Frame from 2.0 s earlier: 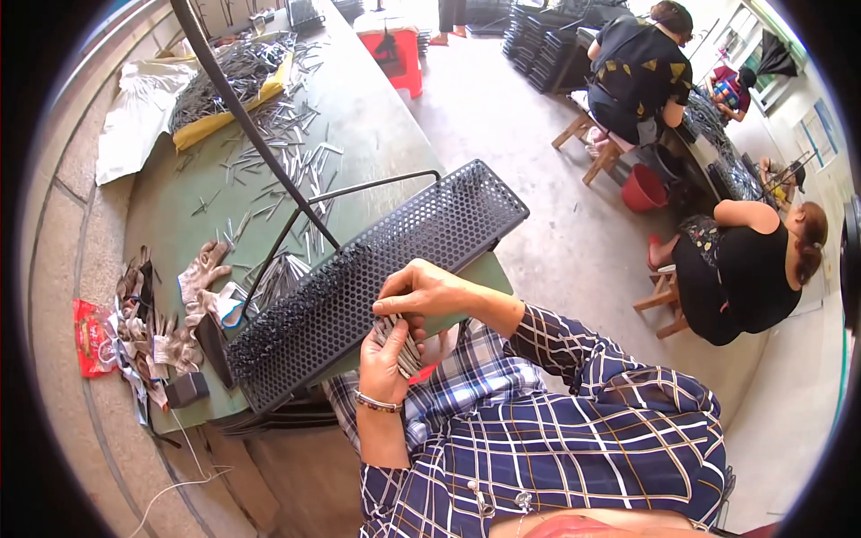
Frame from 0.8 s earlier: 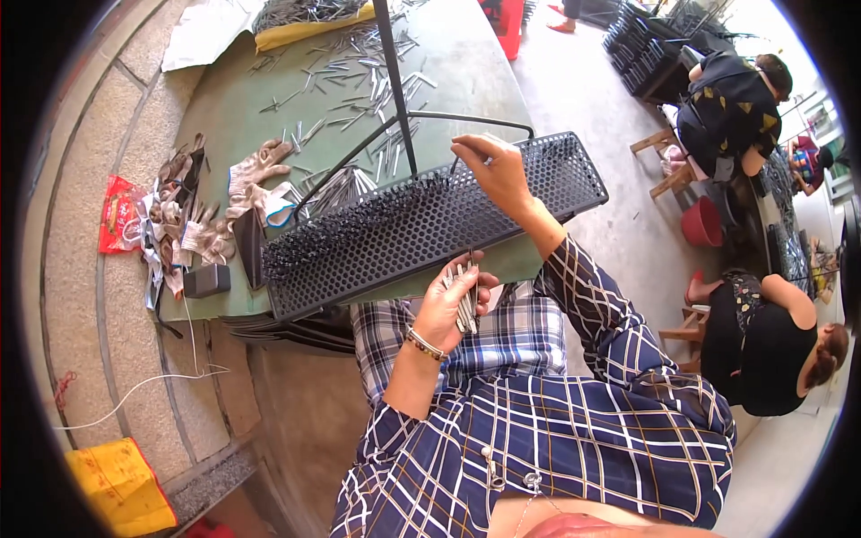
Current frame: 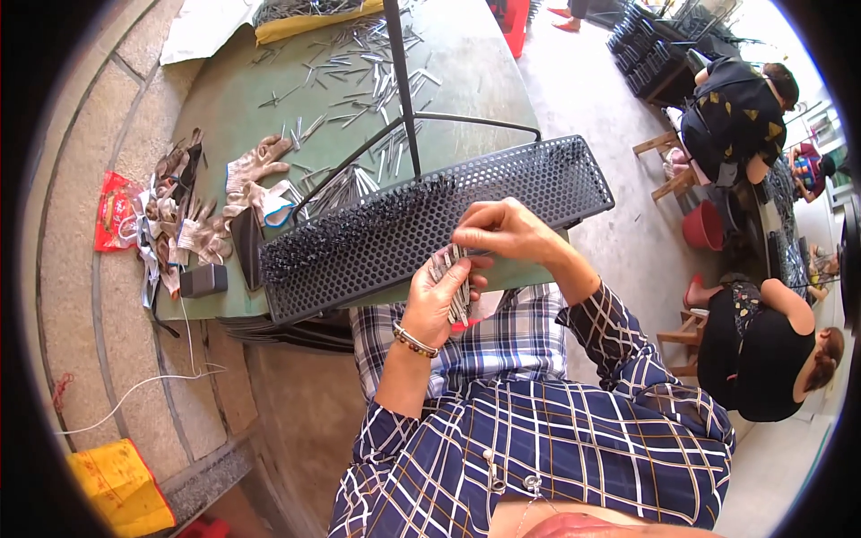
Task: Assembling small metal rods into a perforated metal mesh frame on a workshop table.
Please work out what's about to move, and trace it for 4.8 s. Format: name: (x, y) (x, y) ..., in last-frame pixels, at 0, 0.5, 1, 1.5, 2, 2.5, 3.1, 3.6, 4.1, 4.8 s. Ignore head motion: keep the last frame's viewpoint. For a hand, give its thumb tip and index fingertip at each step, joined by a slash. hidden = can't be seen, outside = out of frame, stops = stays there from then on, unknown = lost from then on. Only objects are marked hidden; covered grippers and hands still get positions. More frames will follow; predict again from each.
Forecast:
bundle of small metal rods: (453, 282) (467, 298) (466, 299) (462, 288) (472, 295) (469, 297) (459, 282) (461, 294) stops
small metal rod: (455, 253) (456, 163) hidden hidden hidden hidden hidden hidden hidden hidden
left hand: (464, 260)/(472, 248) (476, 274)/(484, 266) (476, 277)/(483, 265) (474, 266)/(476, 244) (481, 274)/(489, 260) (481, 278)/(484, 256) (469, 260)/(458, 235) (473, 274)/(475, 253) (473, 267)/(474, 250) (471, 268)/(476, 258)
right hand: (462, 233)/(463, 232) (463, 152)/(462, 138) (452, 173)/(450, 160) (460, 251)/(459, 257) (463, 154)/(464, 142) (449, 173)/(451, 165) (470, 245)/(467, 253) (467, 254)/(463, 260) (470, 248)/(464, 251) (481, 237)/(473, 236)

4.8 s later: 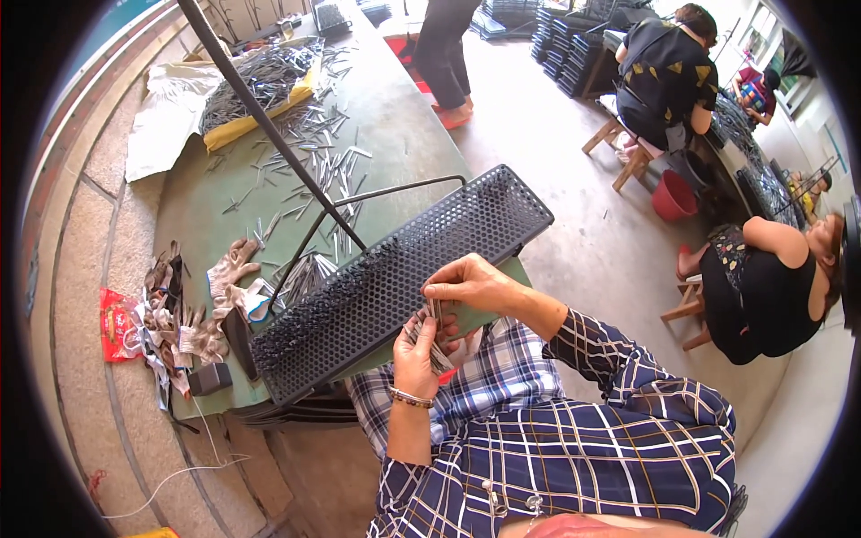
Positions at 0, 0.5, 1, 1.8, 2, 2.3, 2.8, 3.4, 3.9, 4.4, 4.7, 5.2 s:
small metal rod: (433, 307) (437, 246) (415, 225) hidden hidden hidden hidden hidden hidden hidden hidden hidden
small metal rod: hidden hidden hidden hidden hidden hidden hidden hidden (423, 300) (401, 238) hidden hidden
right hand: (429, 291)/(425, 290) (435, 231)/(430, 227) (417, 215)/(413, 206) (401, 226)/(397, 216) (400, 227)/(398, 217) (401, 231)/(400, 221) (406, 230)/(407, 223) (407, 237)/(410, 226) (415, 282)/(414, 284) (398, 224)/(395, 216) (400, 231)/(398, 223) (412, 248)/(412, 243)

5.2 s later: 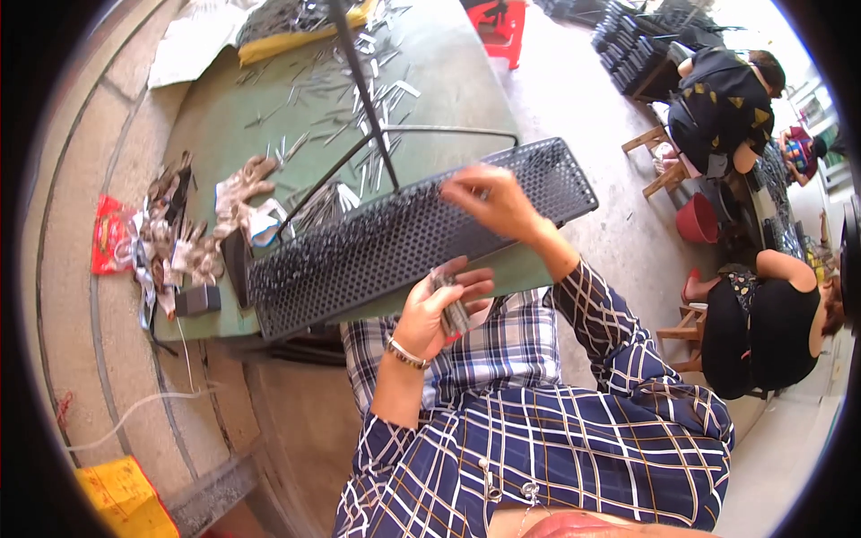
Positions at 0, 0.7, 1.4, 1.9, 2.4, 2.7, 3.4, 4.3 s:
bundle of small metal rods: (449, 303) (443, 305) (449, 316) (436, 300) (435, 305) (442, 301) (431, 308) (419, 294)
small metal rod: hidden hidden (456, 237) (443, 263) (437, 260) hidden hidden hidden
left hand: (458, 288)/(463, 262) (451, 286)/(457, 270) (458, 299)/(469, 283) (428, 280)/(415, 254) (427, 284)/(435, 273) (442, 281)/(450, 273) (438, 295)/(446, 291) (427, 285)/(435, 276)
right hand: (448, 199)/(448, 194) (442, 266)/(438, 268) (462, 211)/(456, 213) (475, 247)/(466, 244) (470, 243)/(464, 239) (459, 173)/(460, 168) (421, 194)/(423, 185) (424, 266)/(422, 261)

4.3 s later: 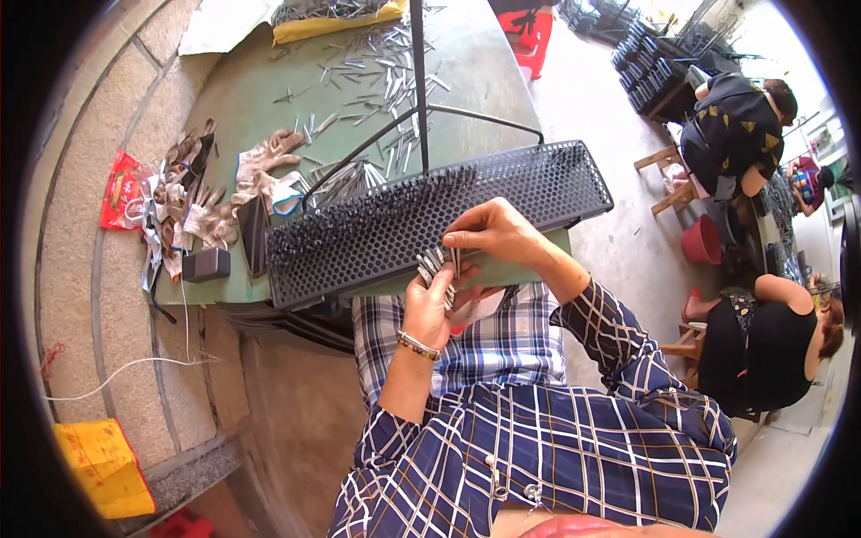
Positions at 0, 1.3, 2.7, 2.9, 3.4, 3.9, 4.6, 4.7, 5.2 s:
small metal rod: (455, 258) (451, 192) hidden hidden hidden hidden hidden hidden hidden
left hand: (447, 266)/(456, 259) (455, 276)/(466, 268) (454, 279)/(466, 271) (454, 279)/(466, 270) (453, 276)/(464, 268) (443, 273)/(461, 264) (440, 271)/(453, 267) (441, 273)/(454, 267) (428, 262)/(441, 255)
right hand: (448, 244)/(446, 241) (457, 182)/(454, 171) (446, 197)/(436, 181) (447, 198)/(434, 183) (454, 202)/(437, 187) (438, 258)/(440, 260) (428, 189)/(427, 180) (427, 192)/(427, 182) (425, 230)/(421, 224)

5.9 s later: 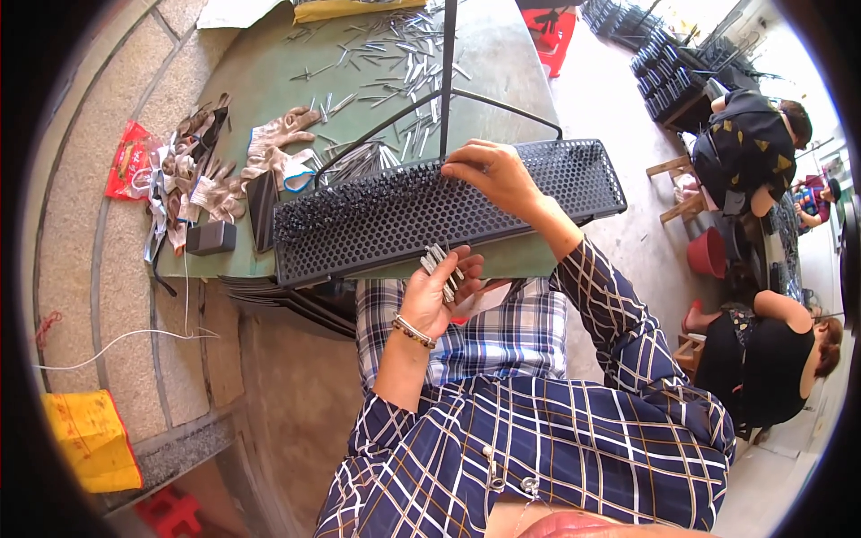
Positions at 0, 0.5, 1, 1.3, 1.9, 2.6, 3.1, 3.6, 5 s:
bundle of small metal rods: (443, 273) (445, 273) (435, 268) (443, 274) (426, 270) (430, 273) (437, 270) (433, 274) (420, 272)
left hand: (449, 254)/(463, 252) (451, 259)/(465, 256) (442, 253)/(458, 248) (446, 256)/(464, 247) (438, 254)/(447, 245) (446, 255)/(448, 250) (449, 261)/(456, 256) (443, 260)/(452, 256) (427, 257)/(440, 252)
right hand: (450, 171)/(452, 164) (443, 177)/(443, 169) (444, 211)/(445, 205) (441, 245)/(442, 246) (449, 187)/(448, 187) (453, 183)/(451, 179) (441, 180)/(443, 168) (442, 184)/(443, 177) (442, 197)/(441, 187)

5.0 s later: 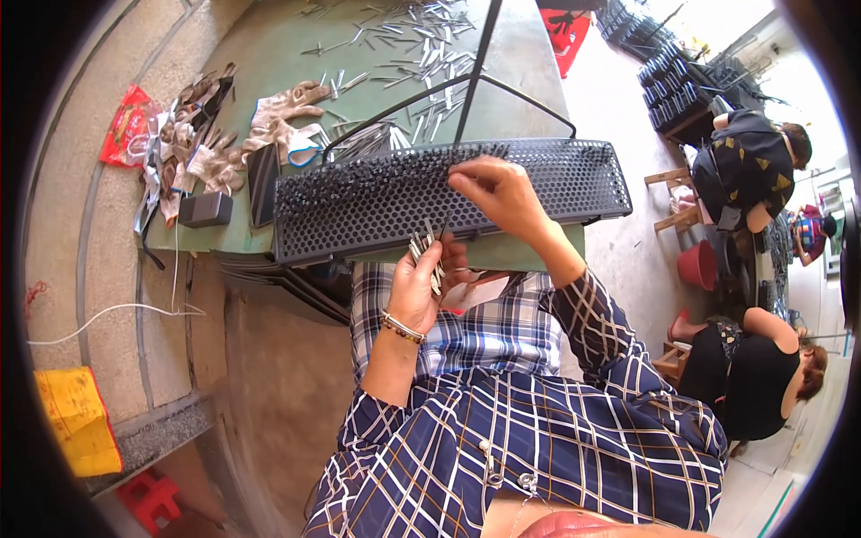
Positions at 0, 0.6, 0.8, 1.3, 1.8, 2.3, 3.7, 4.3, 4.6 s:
bundle of small metal rods: (428, 258) (377, 280) (367, 286) (361, 289) (356, 287) (354, 289) (357, 278) (350, 281) (358, 281)
small metal rod: (448, 213) (381, 228) hidden hidden hidden hidden hidden hidden hidden
small metal rod: hidden hidden hidden hidden hidden hidden hidden (355, 245) (341, 188)
left hand: (437, 243)/(450, 239) (383, 262)/(398, 253) (372, 269)/(386, 259) (366, 275)/(381, 266) (363, 274)/(378, 262) (358, 276)/(370, 259) (363, 263)/(376, 253) (351, 259)/(371, 244) (360, 262)/(379, 249)
right hand: (458, 183)/(458, 173) (371, 212)/(371, 204) (316, 197)/(318, 185) (312, 204)/(312, 187) (311, 210)/(304, 200) (312, 217)/(301, 208) (325, 200)/(323, 188) (346, 221)/(349, 221) (343, 181)/(342, 172)

